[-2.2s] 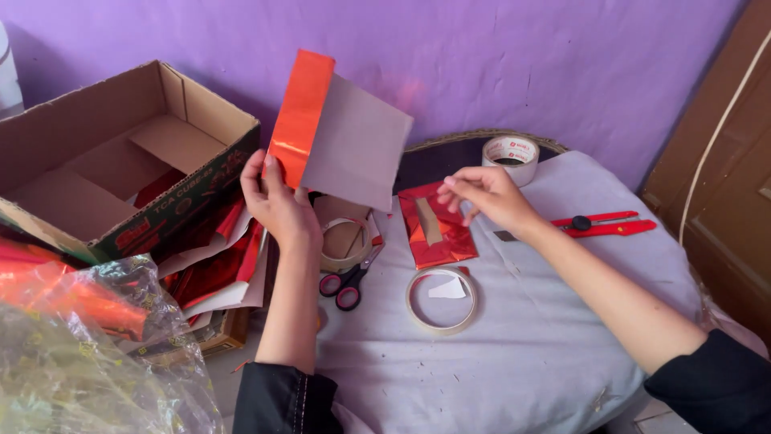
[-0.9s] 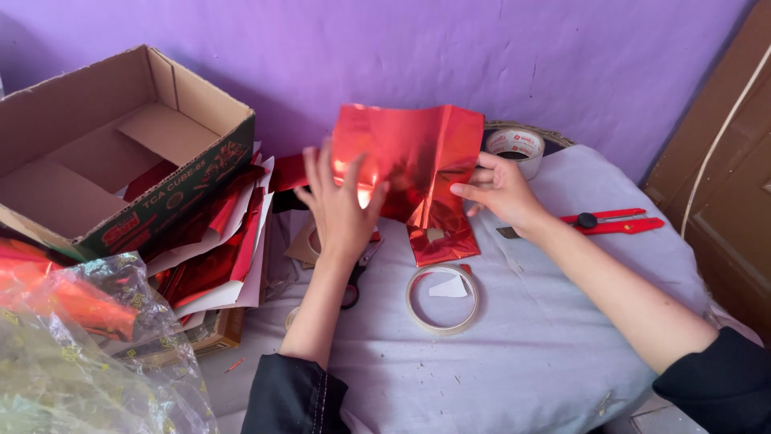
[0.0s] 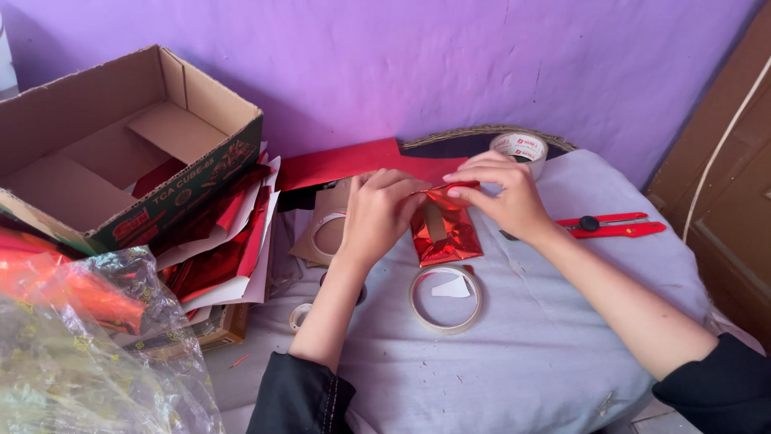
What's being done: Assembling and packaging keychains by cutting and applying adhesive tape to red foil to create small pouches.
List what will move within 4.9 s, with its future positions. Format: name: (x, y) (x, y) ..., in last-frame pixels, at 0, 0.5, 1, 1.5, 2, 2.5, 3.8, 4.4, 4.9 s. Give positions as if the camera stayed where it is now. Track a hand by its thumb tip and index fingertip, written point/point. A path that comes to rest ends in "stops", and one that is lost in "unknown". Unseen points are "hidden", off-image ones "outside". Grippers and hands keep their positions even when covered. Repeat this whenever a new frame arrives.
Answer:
red foil sheet with white back: (434, 176) (435, 182) (427, 181) (421, 181) (419, 177) (415, 178) (430, 175) (418, 174) (416, 174)
left hand: (422, 196)/(427, 188) (426, 204)/(427, 202) (410, 207)/(408, 203) (395, 194)/(386, 196) (388, 191)/(377, 194) (379, 194)/(368, 197) (407, 189)/(397, 199) (376, 179)/(370, 183) (367, 180)/(354, 185)
right hand: (446, 192)/(447, 181) (444, 208)/(441, 188) (442, 203)/(446, 201) (446, 198)/(450, 193) (456, 187)/(457, 184) (467, 183)/(471, 183) (453, 189)/(456, 191) (467, 181)/(471, 186) (483, 171)/(488, 176)

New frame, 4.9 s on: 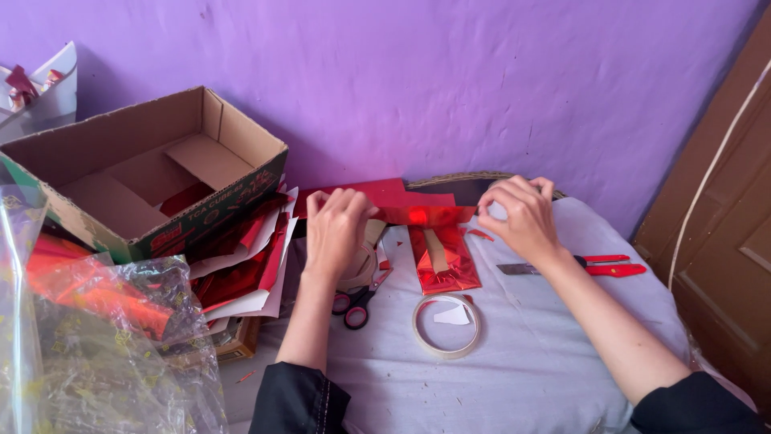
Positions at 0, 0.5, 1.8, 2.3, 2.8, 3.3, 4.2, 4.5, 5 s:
red foil sheet with white back: (422, 206) (446, 148) (470, 191) (465, 201) (462, 201) (463, 207) (437, 216) (437, 221) (402, 179)
black and pink scissors: (357, 303) (357, 303) (357, 303) (360, 295) (355, 289) (359, 254) (373, 210) (371, 217) (380, 212)
left hand: (378, 209)/(366, 213) (398, 201)/(403, 202) (373, 272)/(373, 270) (356, 311)/(346, 263) (346, 284)/(345, 275) (362, 277)/(355, 249) (397, 219)/(366, 204) (391, 234)/(372, 212) (390, 225)/(370, 210)
right hand: (481, 207)/(486, 212) (459, 209)/(452, 219) (468, 218)/(494, 184) (470, 225)/(504, 155) (472, 225)/(464, 199) (471, 232)/(460, 221) (457, 229)/(450, 195) (458, 228)/(456, 185) (439, 226)/(436, 205)

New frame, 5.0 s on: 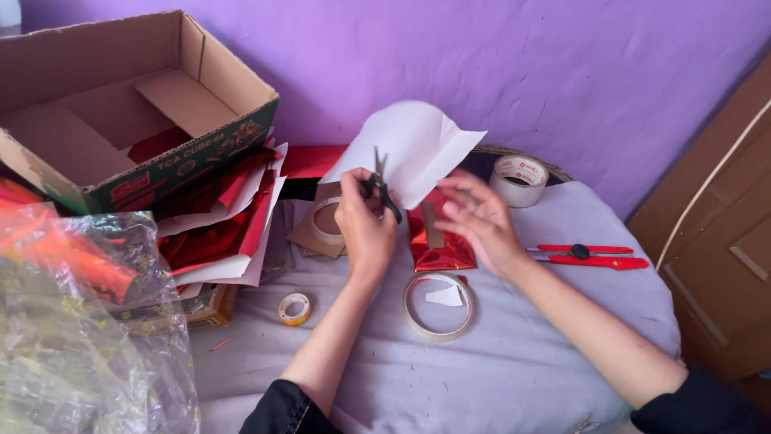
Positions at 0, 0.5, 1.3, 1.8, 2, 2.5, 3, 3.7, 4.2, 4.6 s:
red foil sheet with white back: (407, 148) (441, 165) (465, 163) (476, 162) (477, 161) (477, 160) (478, 160) (476, 167) (470, 173) (466, 175)
black and pink scissors: (379, 183) (412, 188) (411, 236) (412, 236) (412, 237) stops
left hand: (388, 197)/(369, 179) (427, 210)/(398, 182) (401, 258)/(409, 234) (405, 262)/(411, 244) (406, 260)/(413, 244) (415, 264)/(415, 249) (410, 263)/(408, 253) (411, 269)/(410, 257) (415, 269)/(408, 261) (415, 268)/(402, 260)
right hand: (444, 204)/(441, 181) (433, 217)/(436, 183) (448, 212)/(456, 170) (446, 216)/(467, 155) (446, 216)/(468, 156) (450, 219)/(471, 161) (449, 214)/(471, 156) (459, 209)/(472, 161) (456, 217)/(469, 166) (448, 219)/(461, 165)

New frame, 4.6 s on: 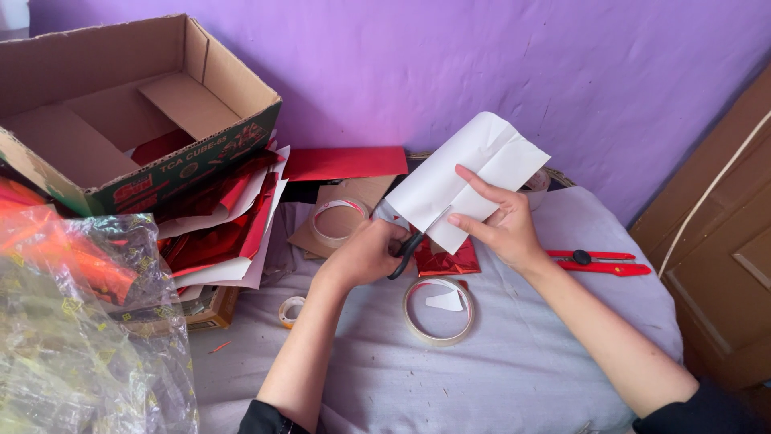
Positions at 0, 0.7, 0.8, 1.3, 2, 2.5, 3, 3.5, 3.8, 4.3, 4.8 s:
red foil sheet with white back: (466, 177) (460, 181) (461, 182) (454, 185) (442, 184) stops
left hand: (415, 270)/(402, 261) (420, 268)/(410, 262) (420, 268)/(411, 261) (409, 266)/(410, 257) (411, 264)/(407, 252) (404, 264)/(408, 249) (412, 268)/(414, 261) (412, 271)/(413, 265) (414, 270)/(409, 261) (406, 267)/(414, 247) (412, 269)/(415, 258)
right hand: (448, 221)/(461, 166) (443, 228)/(453, 173) (444, 226)/(454, 172) (448, 222)/(455, 177) (449, 220)/(463, 169) (446, 226)/(458, 173) (443, 229)/(455, 179) (438, 235)/(448, 184) (454, 217)/(458, 179) (450, 222)/(457, 179) (448, 225)/(452, 182)

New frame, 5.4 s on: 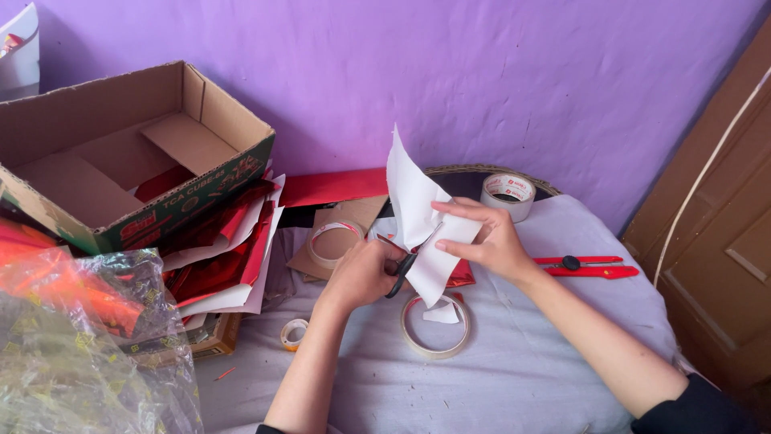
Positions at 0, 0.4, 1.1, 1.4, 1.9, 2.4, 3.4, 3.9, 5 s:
black and pink scissors: (406, 263) (399, 266) (400, 267) (404, 267) (406, 267) (407, 264) (407, 260) (410, 260) (381, 236)
left hand: (406, 284)/(404, 278) (394, 285)/(399, 275) (393, 288)/(395, 280) (394, 287)/(396, 278) (395, 289)/(398, 279) (397, 284)/(400, 268) (398, 281)/(396, 262) (401, 282)/(399, 260) (391, 243)/(367, 175)
right hand: (437, 248)/(436, 206) (442, 241)/(437, 207) (439, 248)/(433, 215) (435, 252)/(428, 219) (433, 257)/(423, 223) (433, 259)/(423, 218) (433, 263)/(422, 217) (432, 265)/(421, 218) (434, 263)/(422, 209)

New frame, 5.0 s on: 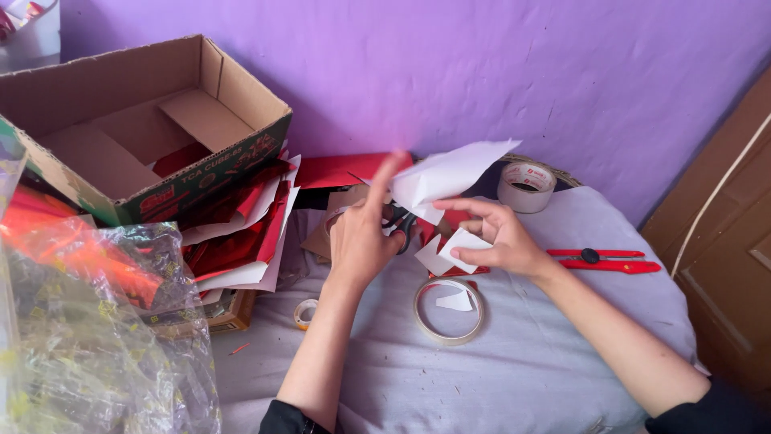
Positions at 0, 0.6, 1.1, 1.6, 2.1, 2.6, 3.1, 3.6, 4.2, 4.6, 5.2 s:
red foil sheet with white back: (440, 178) (327, 169) (334, 180) stops
black and pink scissors: (398, 222) (308, 213) (323, 229) (326, 235) (328, 237) (336, 228) (346, 231) (341, 205) (371, 200) (411, 219) (401, 245)
narrow red foil strip: (455, 251) (483, 171) (446, 230) (449, 232) (445, 231) (447, 231) (445, 233) (446, 232) (447, 228) (451, 222) (451, 211)
left hand: (408, 230)/(387, 159) (333, 222)/(294, 215) (329, 244)/(324, 235) (330, 246)/(328, 236) (330, 248)/(328, 238) (341, 242)/(335, 234) (368, 248)/(347, 232) (374, 218)/(338, 190) (393, 217)/(375, 190) (423, 246)/(416, 209) (388, 272)/(400, 238)
right hand: (450, 252)/(440, 197) (519, 169)/(528, 164) (449, 253)/(443, 245) (457, 240)/(441, 218) (448, 246)/(438, 233) (439, 264)/(435, 227) (440, 272)/(436, 231) (441, 261)/(437, 231) (447, 251)/(453, 209) (455, 222)/(464, 193) (445, 247)/(441, 196)

